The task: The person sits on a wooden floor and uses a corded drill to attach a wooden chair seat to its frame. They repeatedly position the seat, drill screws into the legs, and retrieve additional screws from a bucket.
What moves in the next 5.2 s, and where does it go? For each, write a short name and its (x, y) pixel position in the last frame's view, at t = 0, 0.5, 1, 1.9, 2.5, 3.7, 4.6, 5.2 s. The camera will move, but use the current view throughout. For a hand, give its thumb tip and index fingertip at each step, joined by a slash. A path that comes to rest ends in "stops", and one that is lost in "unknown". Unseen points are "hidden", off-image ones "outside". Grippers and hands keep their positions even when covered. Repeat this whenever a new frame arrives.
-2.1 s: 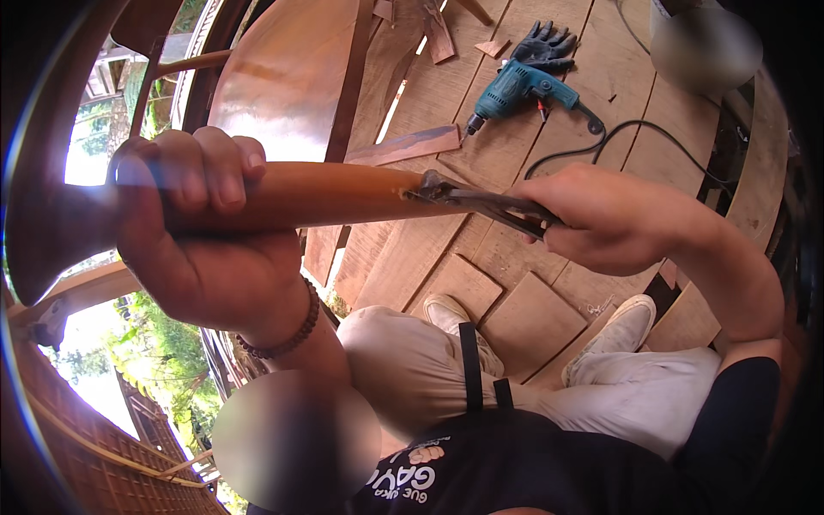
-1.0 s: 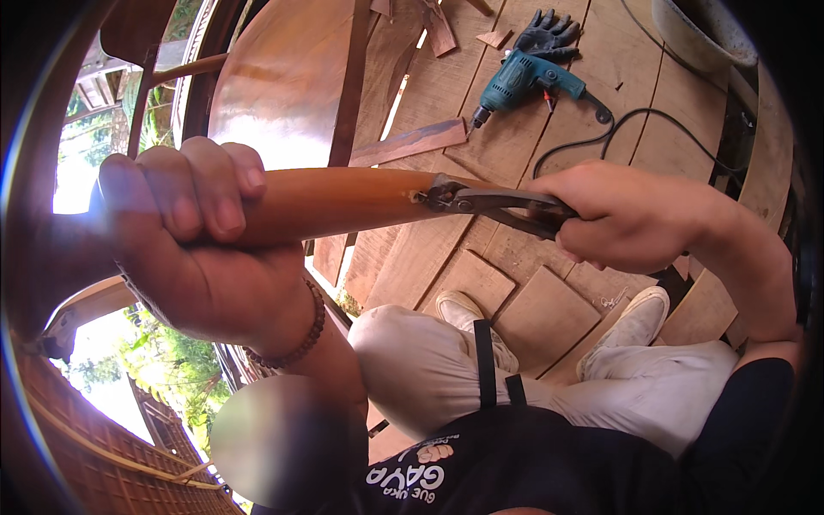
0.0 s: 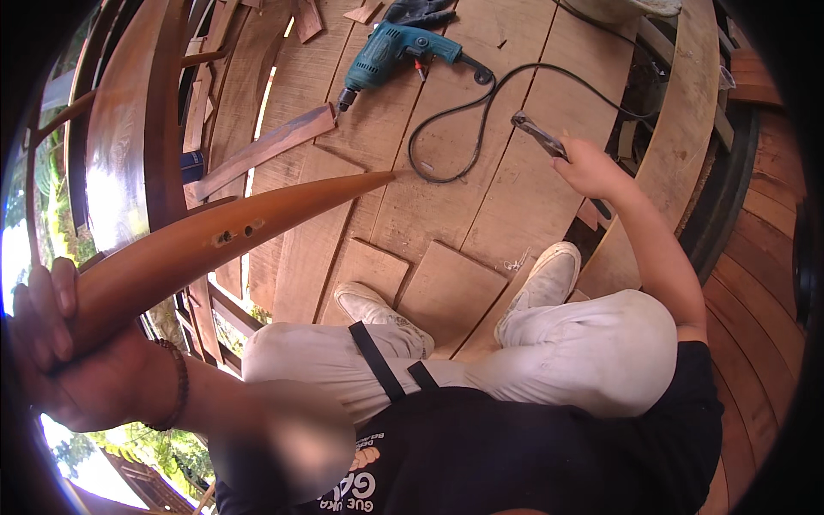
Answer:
wooden armchair: (135, 148) (124, 78) (141, 65) (141, 60) (110, 114) (35, 287) (85, 293) (28, 250)
metal pincers: (546, 139) (503, 129) stops
grey bucket: (618, 6) (618, 6) outside (609, 7) stops
small screw: hidden hidden hidden hidden (533, 8) (248, 220) (189, 268) (131, 328)
left hand: (33, 338)/(46, 366) (33, 354)/(44, 345) (34, 356)/(58, 358) unknown
right hand: (557, 164)/(565, 160) (531, 95)/(537, 78) (598, 58)/(602, 54) (576, 25)/(572, 24) (569, 37)/outside (266, 232)/(259, 215) (299, 181)/(289, 173) (454, 69)/(456, 50)

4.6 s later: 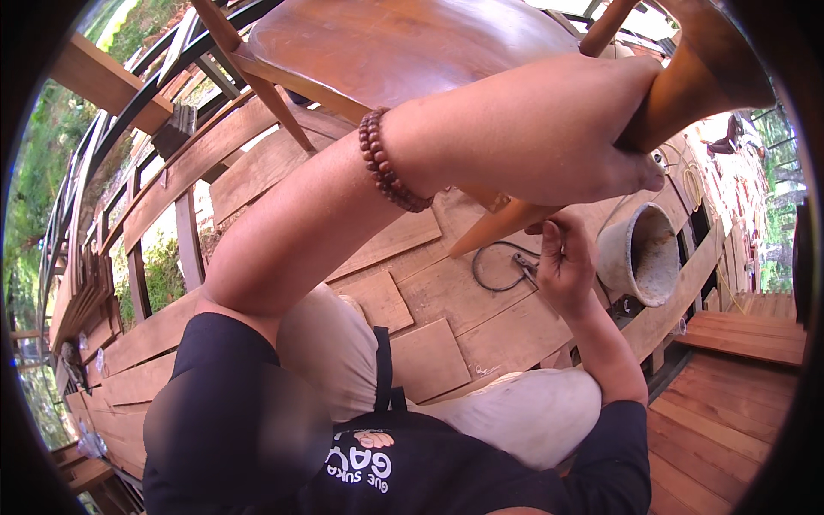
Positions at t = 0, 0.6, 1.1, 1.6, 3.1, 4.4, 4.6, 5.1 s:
wooden armchair: (406, 45) (632, 102) (613, 68) (547, 34) (423, 54) (433, 57) (438, 66) (427, 65)
teal corded drill: (519, 181) (519, 181) (515, 179) (693, 252) (633, 305) (636, 305) (635, 306) (635, 297)
small screw: (571, 215) (618, 219) (618, 213) (574, 229) hidden hidden hidden hidden
left hand: (649, 177)/(629, 121) (624, 131)/(610, 123) (603, 132)/(592, 123) (569, 142)/(565, 131) (379, 88)/(393, 100) (371, 122)/(412, 97) (371, 126)/(405, 105) (405, 111)/(445, 113)
right hand: (542, 224)/(545, 217) (541, 224)/(550, 214) (523, 205)/(524, 200) (689, 304)/(682, 261) (641, 343)/(634, 290) (648, 345)/(634, 290) (646, 353)/(639, 292) (627, 346)/(646, 286)

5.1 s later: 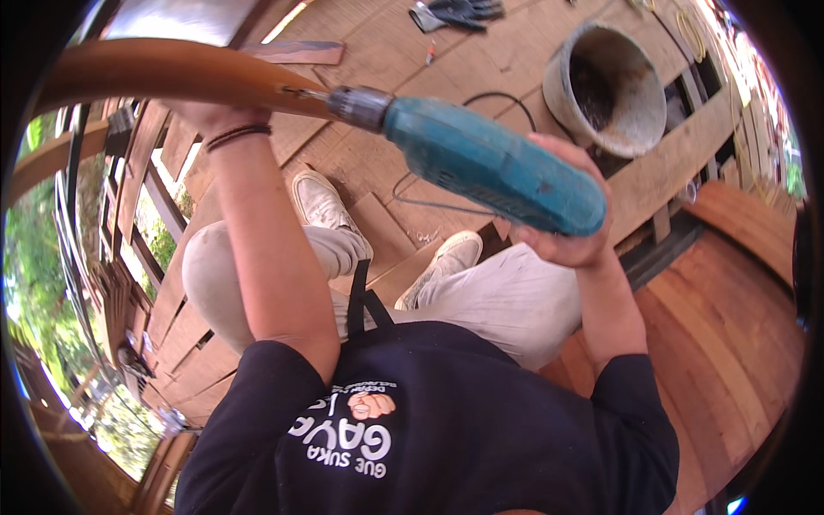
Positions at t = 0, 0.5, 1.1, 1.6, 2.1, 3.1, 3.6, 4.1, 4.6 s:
wooden armchair: (174, 26) (199, 5) (152, 33) (170, 36) (186, 13) (190, 15) (187, 18) stops
teal corded drill: (483, 161) (485, 201) (441, 205) (443, 205) (454, 198) (456, 192) (448, 190) (450, 179) (454, 175)
left hand: (182, 67)/(213, 42) (190, 88)/(211, 66) (153, 101)/(186, 57) (150, 102)/(189, 56) (164, 97)/(205, 57) stops
right hand: (518, 228)/(538, 139) (503, 264)/(523, 186) (455, 279)/(476, 197) (459, 272)/(476, 186) (467, 264)/(486, 182) (470, 256)/(479, 177) (462, 254)/(468, 172) (468, 243)/(468, 164) (471, 235)/(468, 163)

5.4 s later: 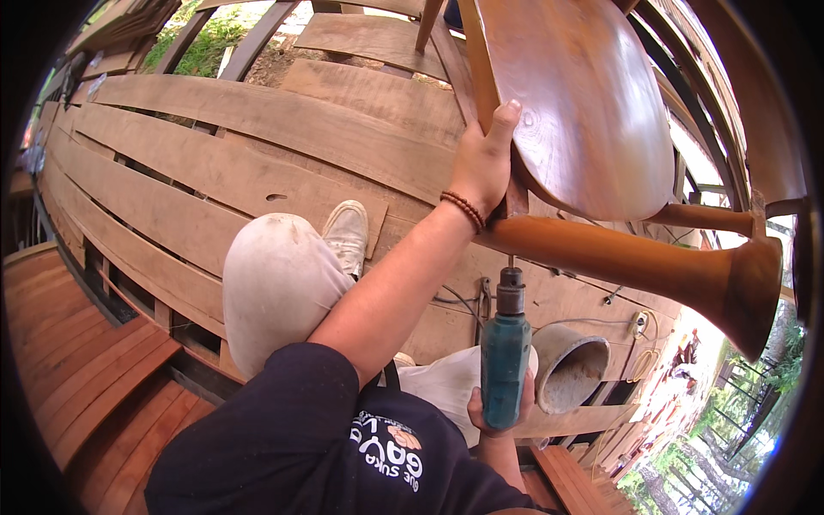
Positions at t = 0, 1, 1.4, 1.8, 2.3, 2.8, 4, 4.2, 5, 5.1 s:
wooden armchair: (582, 109) (577, 106) (577, 104) (577, 105) (577, 105) (576, 104) (563, 91) (573, 80) (573, 140) (567, 139)
teal corded drill: (505, 363) (507, 362) (508, 361) (509, 362) (509, 360) (510, 359) (511, 267) (488, 262) (495, 308) (495, 308)
left hand: (508, 100)/(519, 121) (505, 101)/(520, 122) (508, 101)/(520, 122) (509, 101)/(519, 120) (508, 102)/(519, 123) (509, 100)/(519, 119) (490, 89)/(509, 98) (502, 92)/(517, 113) (501, 58)/(463, 76) (499, 57)/(462, 76)
right hand: (476, 394)/(529, 369) (484, 386)/(532, 368) (487, 383)/(533, 369) (480, 388)/(533, 368) (480, 387)/(534, 367) (486, 382)/(534, 366) (508, 279)/(510, 268) (495, 267)/(489, 261) (627, 195)/(611, 211) (625, 192)/(611, 207)

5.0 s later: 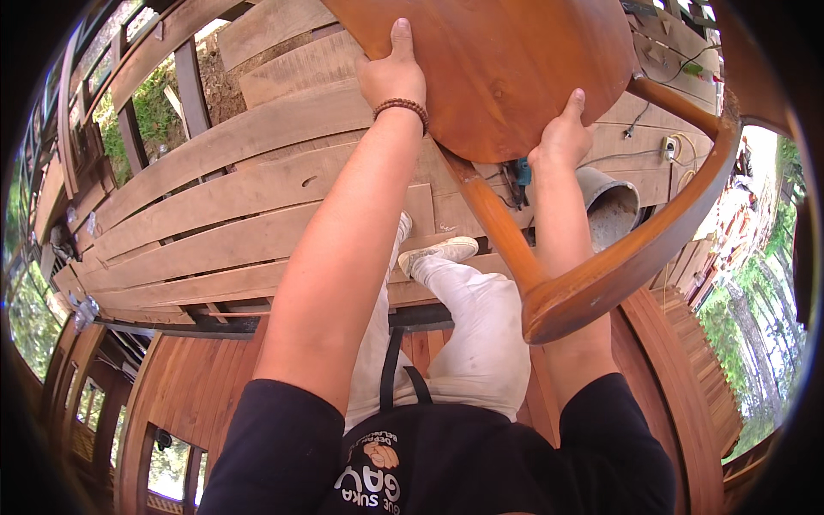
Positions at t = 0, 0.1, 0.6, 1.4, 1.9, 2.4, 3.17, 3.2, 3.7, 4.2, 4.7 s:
wooden armchair: (509, 58) (502, 60) (498, 58) (467, 44) (468, 43) (463, 43) (462, 44) (461, 42) (464, 33) (452, 58) (444, 71)
left hand: (402, 24)/(383, 44) (399, 24)/(381, 44) (397, 26)/(382, 38) (375, 26)/(377, 50) (373, 27)/(372, 49) (371, 29)/(370, 51) (373, 39)/(374, 43) (374, 39)/(378, 42) (399, 23)/(418, 10) (408, 19)/(417, 10) (405, 39)/(422, 21)
right hand: (581, 90)/(576, 96) (578, 89)/(574, 95) (574, 92)/(568, 96) (558, 88)/(555, 102) (558, 87)/(552, 106) (556, 87)/(556, 108) (560, 92)/(558, 105) (561, 92)/(560, 102) (563, 126)/(570, 115) (518, 187)/(520, 191) (524, 212)/(529, 209)

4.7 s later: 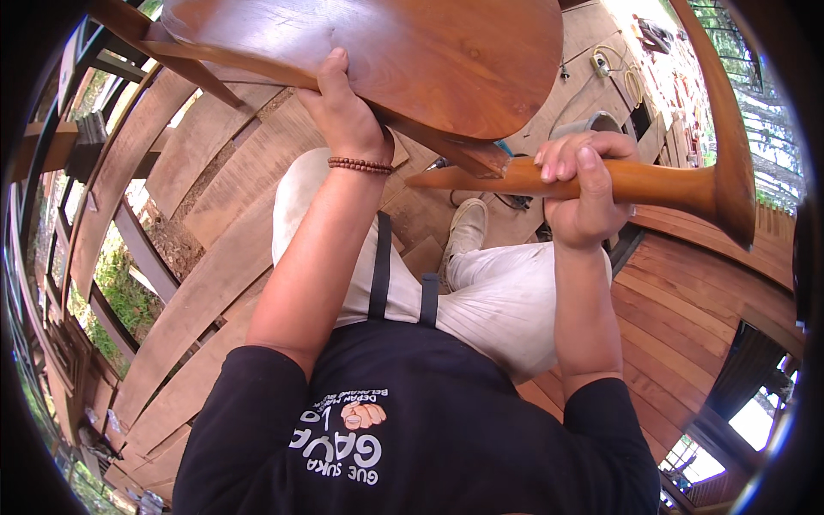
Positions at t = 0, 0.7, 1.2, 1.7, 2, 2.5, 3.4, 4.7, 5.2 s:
wooden armchair: (393, 51) (383, 39) (390, 46) (389, 47) (392, 48) (382, 6) outside outside outside
left hand: (328, 55)/(335, 39) (324, 50)/(334, 34) (328, 45)/(327, 33) (332, 39)/(323, 36) (322, 46)/(333, 32) (194, 51)/(188, 57) outside (125, 10)/(125, 19) (182, 12)/(137, 7)
right hand: (585, 150)/(586, 145) (577, 146)/(582, 137) (577, 141)/(578, 129) (573, 136)/(565, 120) (573, 133)/(564, 117) (563, 132)/(566, 126) (598, 166)/(596, 149) (567, 162)/(578, 161) (560, 145)/(567, 140)

